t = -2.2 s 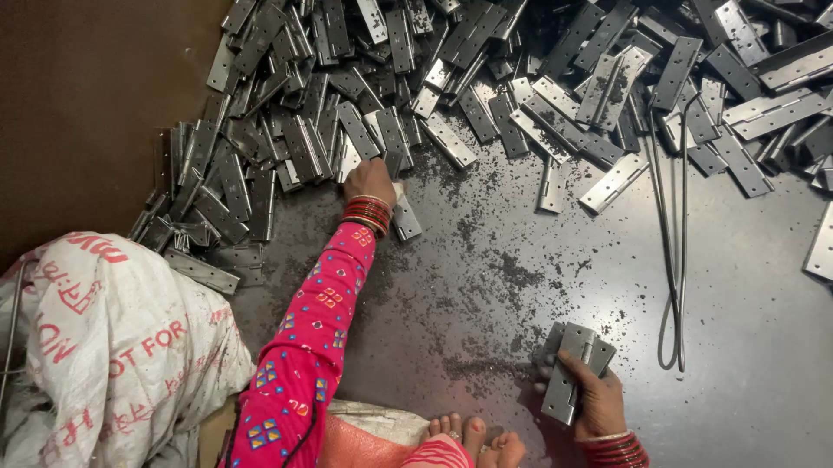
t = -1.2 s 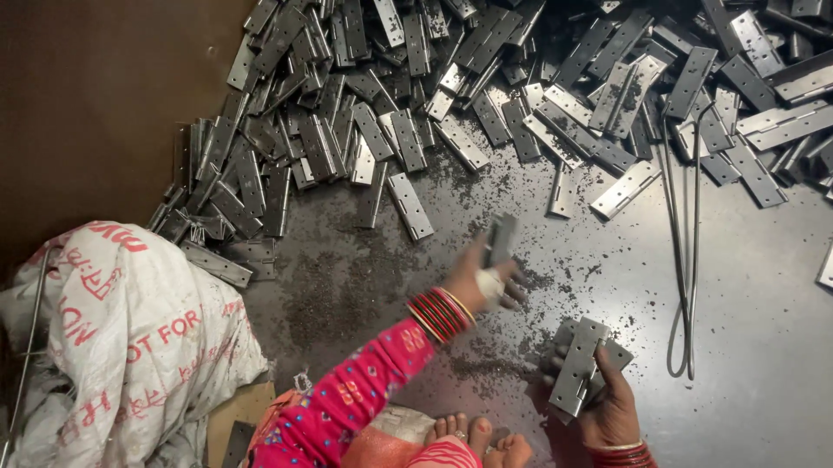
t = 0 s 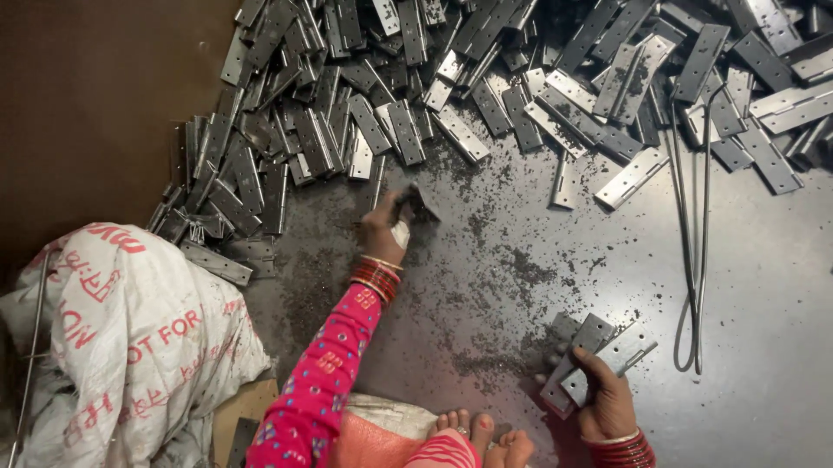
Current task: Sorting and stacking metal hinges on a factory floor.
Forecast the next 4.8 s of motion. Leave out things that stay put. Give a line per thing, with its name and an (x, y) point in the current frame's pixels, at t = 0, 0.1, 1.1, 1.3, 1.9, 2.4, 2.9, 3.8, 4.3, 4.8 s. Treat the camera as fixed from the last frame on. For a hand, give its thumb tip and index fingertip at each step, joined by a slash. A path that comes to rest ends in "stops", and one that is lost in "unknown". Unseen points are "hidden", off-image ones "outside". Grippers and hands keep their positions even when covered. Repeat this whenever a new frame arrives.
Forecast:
stack of metal hinges: (592, 363) (595, 367) (590, 370) (589, 369) (587, 373) (614, 372) (761, 428) (787, 420) (792, 413) (764, 388)
steel hinge: (416, 208) (405, 193) (587, 378) (584, 376) (584, 381) hidden hidden hidden hidden hidden
dark steel hinge: (371, 183) (371, 183) (368, 182) (366, 183) (369, 194) (358, 223) (525, 294) (471, 254) (507, 317) (536, 416)
left hand: (394, 200)/(393, 182) (393, 202)/(390, 177) (378, 200)/(357, 200) (377, 201)/(355, 196) (377, 204)/(361, 199) (362, 211)/(365, 209) (509, 289)/(499, 292) (442, 244)/(433, 233) (474, 302)/(469, 281) (497, 402)/(497, 381)
right hand: (581, 356)/(571, 345) (579, 359)/(572, 347) (575, 363)/(566, 356) (573, 362)/(564, 354) (573, 365)/(568, 354) (599, 365)/(596, 352) (753, 414)/(739, 397) (780, 401)/(764, 388) (787, 399)/(773, 383) (751, 370)/(743, 358)

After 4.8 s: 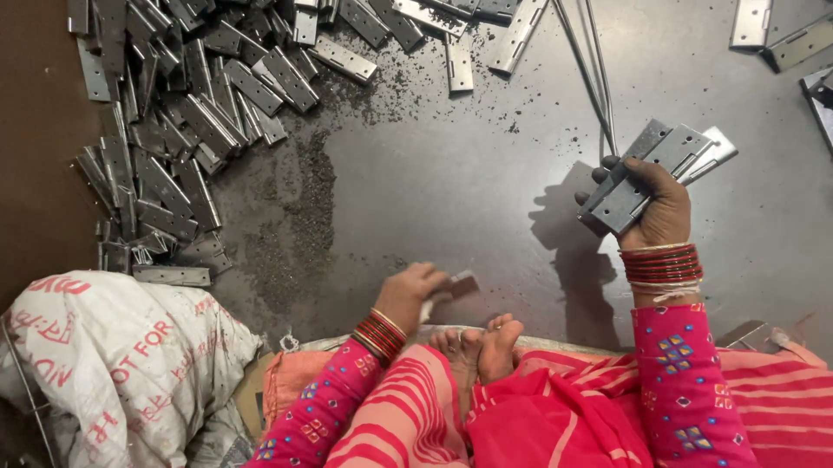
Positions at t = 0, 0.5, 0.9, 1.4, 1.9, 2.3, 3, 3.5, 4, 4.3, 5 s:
stack of metal hinges: (651, 175) (585, 196) (457, 245) (425, 266) (432, 253) (437, 234) outside hidden hidden hidden hidden
dark steel hinge: (453, 287) (342, 239) hidden hidden hidden hidden hidden hidden hidden hidden hidden
bent wire tongs: (591, 68) (591, 68) (591, 68) (591, 68) (591, 68) (591, 68) (591, 68) (591, 68) (594, 66) (583, 30) outside
left hand: (448, 296)/(442, 279) (351, 244)/(334, 235) (427, 246)/(421, 234) (422, 282)/(394, 219) (406, 258)/(411, 224) (423, 245)/(416, 220) (475, 269)/(461, 238) (458, 266)/(447, 240) (436, 289)/(426, 262) (437, 288)/(427, 266) (444, 279)/(431, 259)
right hand: (634, 165)/(629, 158) (559, 196)/(558, 183) (449, 255)/(448, 245) (432, 298)/(429, 229) (431, 272)/(429, 233) (439, 255)/(440, 231) outside (812, 163)/outside (593, 170)/(610, 162) (556, 138)/(557, 127) (474, 117)/(474, 68)

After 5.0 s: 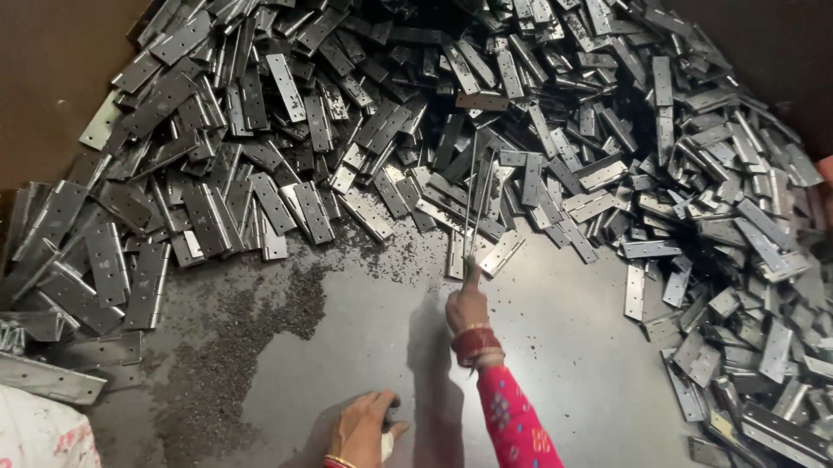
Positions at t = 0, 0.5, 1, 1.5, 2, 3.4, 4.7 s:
bent wire tongs: (478, 202) (491, 247) (454, 211) (466, 241) (412, 180) (476, 309) (545, 282)
left hand: (402, 428)/(393, 403) (404, 431)/(397, 401) (406, 433)/(399, 404) (404, 430)/(396, 401) (405, 425)/(397, 398) (400, 392)/(388, 375) (405, 374)/(375, 322)
right hand: (461, 289)/(473, 256) (516, 365)/(521, 332) (449, 295)/(468, 266) (495, 336)/(501, 300) (426, 273)/(432, 233) (548, 380)/(536, 355) (555, 364)/(568, 326)

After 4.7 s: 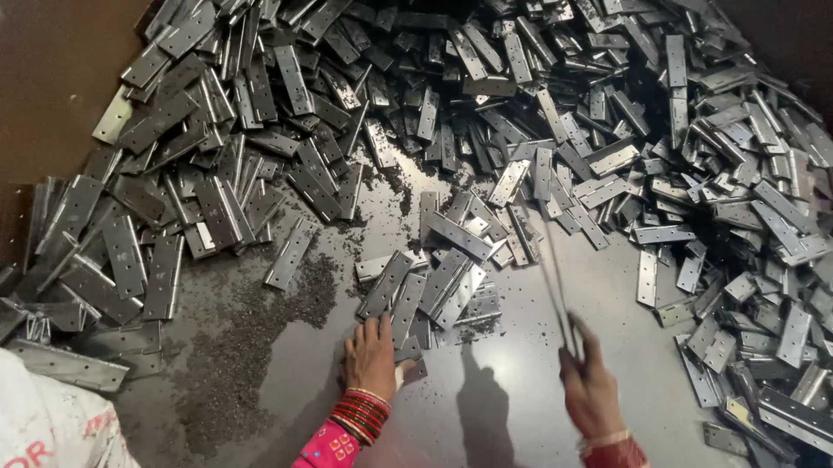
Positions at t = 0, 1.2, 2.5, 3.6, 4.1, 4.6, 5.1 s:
bent wire tongs: (552, 273) (535, 274) (471, 296) (611, 330) stops
bunch of metal hinges: hidden hidden hidden (465, 409) (426, 342) (421, 330) (418, 353)
left hand: (413, 365)/(382, 314) (408, 372)/(380, 318) (358, 302)/(327, 274) (410, 325)/(377, 302) (412, 345)/(377, 314) (415, 340)/(387, 324) (425, 370)/(411, 349)
right hand: (563, 355)/(575, 317) (535, 371)/(551, 340) (523, 398)/(520, 361) (465, 427)/(480, 410) (426, 338)/(452, 340) (436, 335)/(453, 345) (433, 346)/(426, 348)

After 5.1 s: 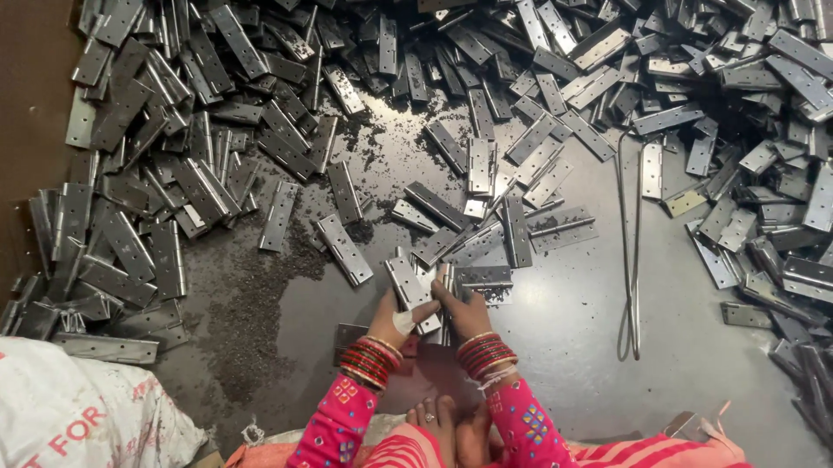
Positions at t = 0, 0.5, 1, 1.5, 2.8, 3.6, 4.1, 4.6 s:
bunch of metal hinges: (426, 294) (418, 265) (410, 290) (410, 309) (347, 311) (343, 330) (419, 305) (508, 303)
steel hinge: hidden hidden hidden hidden hidden hidden (407, 296) (378, 327)
left hand: (432, 310)/(420, 291) (427, 313)/(414, 265) (411, 307)/(405, 273) (411, 325)/(395, 262) (353, 323)/(318, 266) (337, 337)/(324, 289) (429, 290)/(397, 268) (376, 348)/(368, 335)
right hand: (438, 286)/(436, 287) (441, 296)/(462, 251) (407, 309)/(424, 267) (410, 356)/(422, 273) (365, 336)/(355, 282) (349, 348)/(340, 292) (447, 271)/(420, 268) (531, 283)/(503, 269)

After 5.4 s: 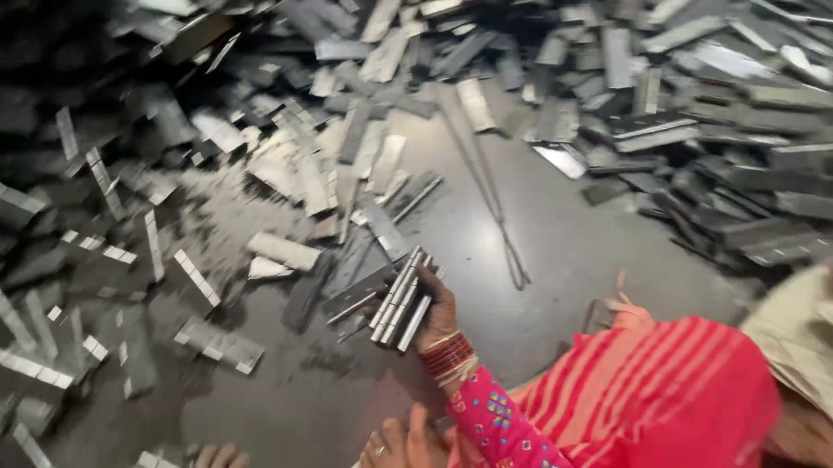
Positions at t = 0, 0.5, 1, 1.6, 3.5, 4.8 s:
bunch of metal hinges: (402, 300) outside outside hidden hidden hidden
right hand: (430, 264)/(408, 265) outside (399, 323)/(395, 320) (352, 401)/(345, 399) unknown

